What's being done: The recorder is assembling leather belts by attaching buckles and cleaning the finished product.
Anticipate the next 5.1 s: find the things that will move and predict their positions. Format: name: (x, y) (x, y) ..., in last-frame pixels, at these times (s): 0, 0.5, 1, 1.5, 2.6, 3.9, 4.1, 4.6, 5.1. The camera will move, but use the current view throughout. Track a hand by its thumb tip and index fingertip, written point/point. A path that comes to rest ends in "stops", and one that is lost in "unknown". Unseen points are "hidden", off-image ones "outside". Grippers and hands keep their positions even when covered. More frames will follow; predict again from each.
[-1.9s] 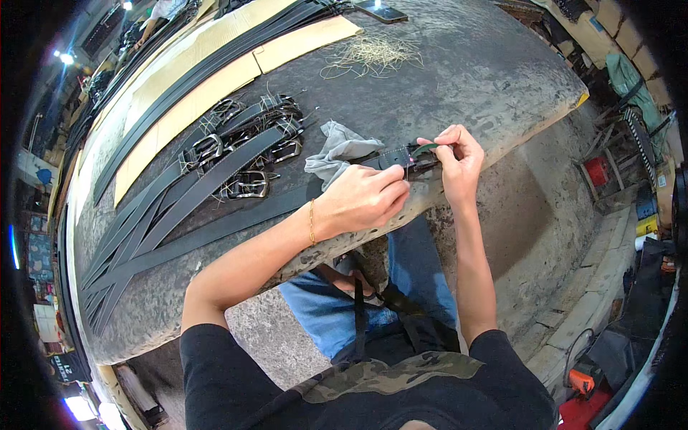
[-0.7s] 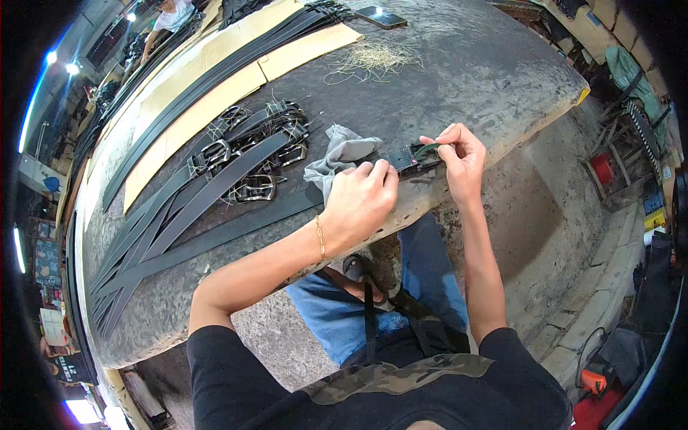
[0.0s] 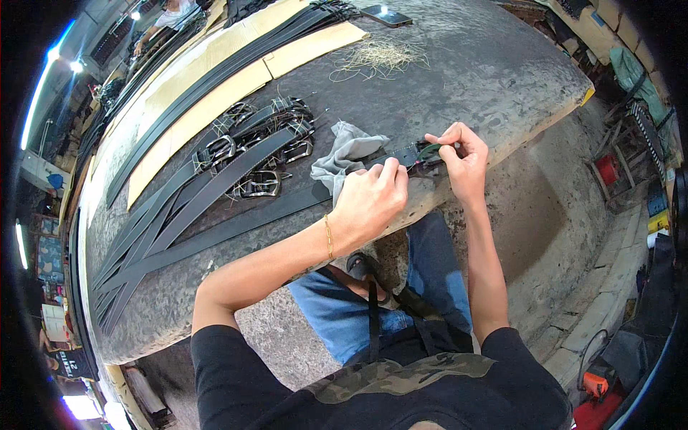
black leather belt with buckle: (237, 226) (236, 225) (237, 225) (236, 227) (254, 218) (236, 231) (243, 226) (251, 221) (244, 236)
grey cloth rag: (345, 150) (345, 150) (347, 151) (345, 152) (343, 149) (337, 152) (339, 150) (340, 150) (346, 135)
curved green incense coil piece: (432, 148) (431, 149) (433, 148) (431, 147) (432, 149) (429, 135) (418, 146) (415, 150) (432, 125)
left hand: (391, 194)/(394, 175) (392, 193)/(396, 176) (397, 194)/(404, 181) (402, 189)/(404, 180) (403, 167)/(405, 162) (388, 181)/(385, 175) (388, 181)/(388, 176) (386, 177)/(386, 172) (375, 155)/(376, 151)
right hand: (441, 144)/(443, 147) (441, 144)/(443, 147) (441, 143)/(444, 147) (441, 143)/(443, 146) (438, 145)/(440, 147) (441, 136)/(442, 134) (429, 143)/(431, 142) (424, 146)/(427, 145) (442, 131)/(442, 129)

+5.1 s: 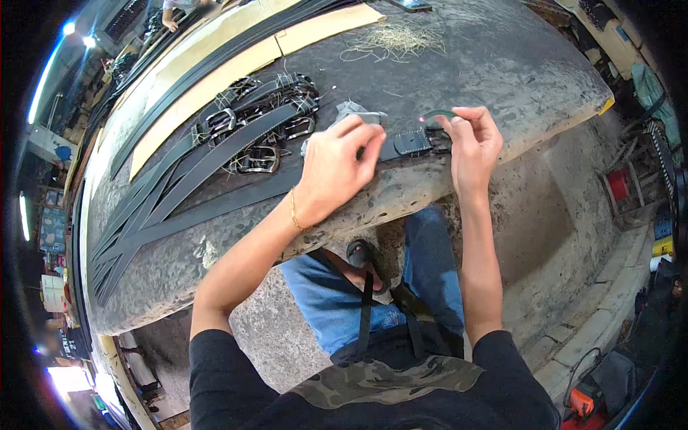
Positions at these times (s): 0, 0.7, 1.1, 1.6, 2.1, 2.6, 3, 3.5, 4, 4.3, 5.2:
grey cloth rag: (347, 116) (345, 122) (338, 139) (417, 153) (383, 134) (393, 162) (513, 116) (413, 231) hidden hidden (220, 237)
curved green incense coil piece: (440, 112) (455, 99) (442, 86) (525, 91) (520, 125) (529, 121) (542, 131) (557, 143) (542, 125) (540, 125) (534, 125)
left hand: (376, 139)/(377, 135) (368, 83)/(375, 64) (329, 142)/(332, 127) (423, 174)/(431, 146) (393, 148)/(400, 127) (414, 190)/(435, 173) (529, 130)/(531, 122) (430, 283)/(429, 277) (371, 283)/(373, 275) (375, 290)/(374, 276) (166, 227)/(177, 198)
right hand: (450, 119)/(450, 117) (469, 110)/(471, 106) (456, 103)/(458, 92) (524, 119)/(528, 109) (522, 148)/(522, 142) (540, 133)/(543, 131) (566, 189)/(572, 181) (570, 146)/(570, 133) (538, 123)/(535, 112) (484, 118)/(483, 94) (490, 126)/(489, 120)

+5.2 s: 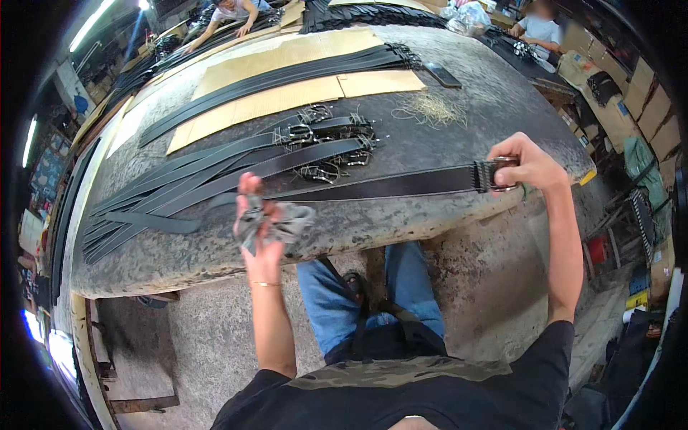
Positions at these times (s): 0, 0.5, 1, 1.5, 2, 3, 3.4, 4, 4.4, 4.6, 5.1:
black leather belt with buckle: (317, 195) (288, 162) (271, 102) (281, 99) (263, 102) (291, 87) (302, 85) (288, 89) stops
grey cloth rag: (273, 224) (131, 245) (130, 143) (190, 150) (172, 155) (172, 140) (174, 134) (216, 90) (306, 147) (337, 158) (326, 160)
left hand: (240, 196)/(254, 177) (111, 239)/(113, 228) (122, 121)/(127, 126) (189, 134)/(184, 140) (196, 130)/(193, 133) (198, 131)/(193, 129) (198, 132)/(196, 135) (217, 88)/(213, 89) (354, 165)/(345, 167) (377, 180)/(371, 180) (370, 176)/(363, 175)
right hand: (496, 180)/(495, 178) (478, 102)/(475, 99) (427, 63)/(428, 63) (399, 75)/(399, 72) (394, 83)/(398, 81) (388, 86)/(387, 78) (385, 81)/(393, 82) (384, 76)/(403, 72) (428, 115)/(428, 100) (501, 155)/(499, 144) (521, 179)/(522, 177)

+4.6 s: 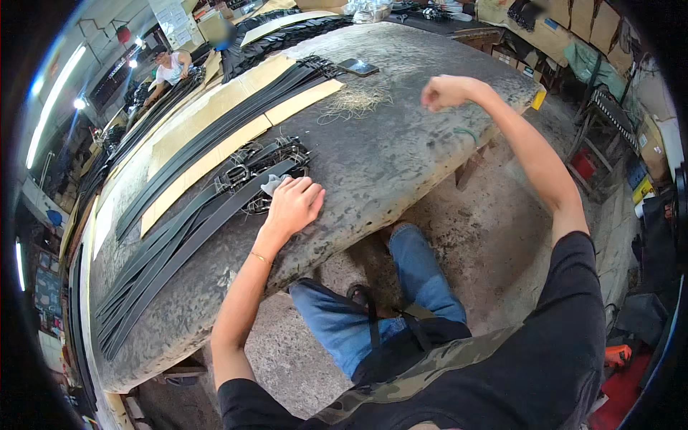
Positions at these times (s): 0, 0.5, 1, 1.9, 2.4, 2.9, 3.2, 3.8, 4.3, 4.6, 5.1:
grey cloth rag: (274, 185) (267, 191) (271, 192) (200, 196) (217, 207) (243, 193) (277, 189) (295, 195) stops
curved green incense coil piece: (467, 132) (470, 133) (431, 105) (416, 90) (410, 94) (399, 98) (398, 99) (408, 95) (346, 152) (353, 159) (351, 167)
black leather belt with buckle: (185, 247) (185, 247) (185, 247) (185, 247) (185, 247) (187, 254) (230, 236) (239, 231) (244, 223) (253, 214) (261, 209)
left hand: (319, 190)/(313, 192) (313, 189)/(306, 191) (319, 193)/(312, 194) (172, 180)/(178, 179) (220, 196)/(214, 180) (288, 177)/(281, 167) (334, 189)/(329, 170) (343, 190)/(341, 187) stops
right hand: (432, 114)/(427, 104) (465, 128)/(466, 125) (436, 95)/(434, 91) (422, 99)/(425, 96) (415, 101)/(418, 98) (409, 107)/(411, 102) (407, 108)/(408, 102) (418, 103)/(418, 100) (365, 151)/(365, 151) (368, 156)/(369, 159) (365, 164)/(369, 164)

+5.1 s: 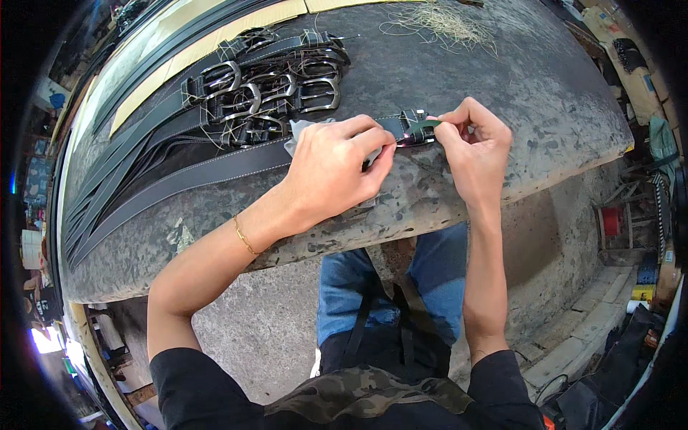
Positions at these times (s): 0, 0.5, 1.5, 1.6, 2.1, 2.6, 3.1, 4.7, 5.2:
grey cloth rag: (300, 134) (301, 134) (364, 31) (355, 56) (370, 134) (321, 108) (358, 131) (366, 72) (338, 132)
curved green incense coil piece: (424, 126) (421, 128) (529, 89) (532, 86) (504, 82) (439, 88) (432, 102) (489, 71) (441, 116)
black leather belt with buckle: (226, 167) (227, 166) (150, 230) (150, 230) (173, 209) (211, 178) (244, 160) (182, 176) (215, 167)
left hand: (384, 149)/(386, 144) (383, 149)/(385, 144) (394, 12)/(391, 4) (396, 36)/(397, 27) (404, 106)/(402, 100) (402, 116)/(398, 111) (402, 110)/(397, 104) (392, 31)/(391, 22) (408, 139)/(396, 107)
right hand: (441, 126)/(448, 130) (439, 128)/(447, 132) (540, 107)/(538, 104) (540, 102)/(538, 98) (517, 82)/(515, 77) (458, 90)/(454, 92) (448, 99)/(453, 110) (497, 88)/(495, 88) (462, 116)/(462, 120)

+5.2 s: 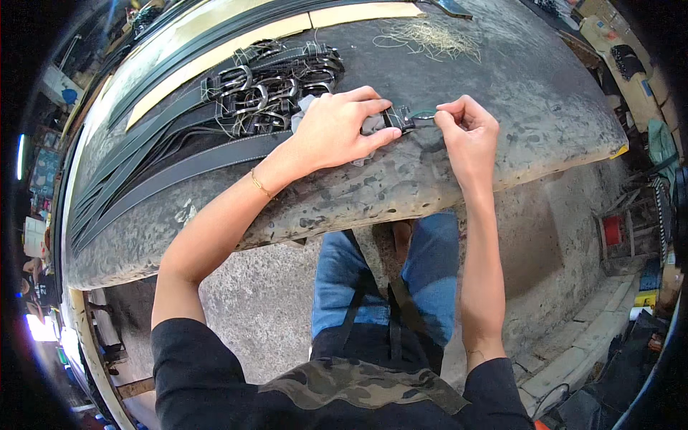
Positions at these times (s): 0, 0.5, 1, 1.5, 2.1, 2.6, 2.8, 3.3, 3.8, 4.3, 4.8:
grey cloth rag: (333, 127) (336, 122) (337, 126) (320, 131) (297, 120) (295, 120) (294, 119) (403, 70) (340, 102) (299, 115) (295, 107)
curved green incense coil piece: (424, 113) (421, 116) (435, 103) (400, 89) (396, 102) (395, 103) (395, 103) (484, 79) (482, 72) (465, 72) (467, 74)
black leather belt with buckle: (226, 155) (229, 152) (225, 154) (215, 156) (219, 153) (215, 156) (209, 155) (182, 177) (182, 177) (194, 181) (200, 169)
left hand: (394, 133)/(384, 106) (394, 133)/(384, 107) (387, 124)/(391, 105) (363, 117)/(363, 114) (366, 120)/(361, 115) (364, 121)/(361, 115) (363, 118)/(359, 114) (409, 41)/(407, 38) (379, 81)/(364, 67) (375, 137)/(374, 129) (365, 125)/(364, 114)
right hand: (442, 112)/(443, 116) (439, 116)/(442, 121) (454, 107)/(454, 110) (420, 90)/(423, 89) (406, 105)/(413, 105) unknown

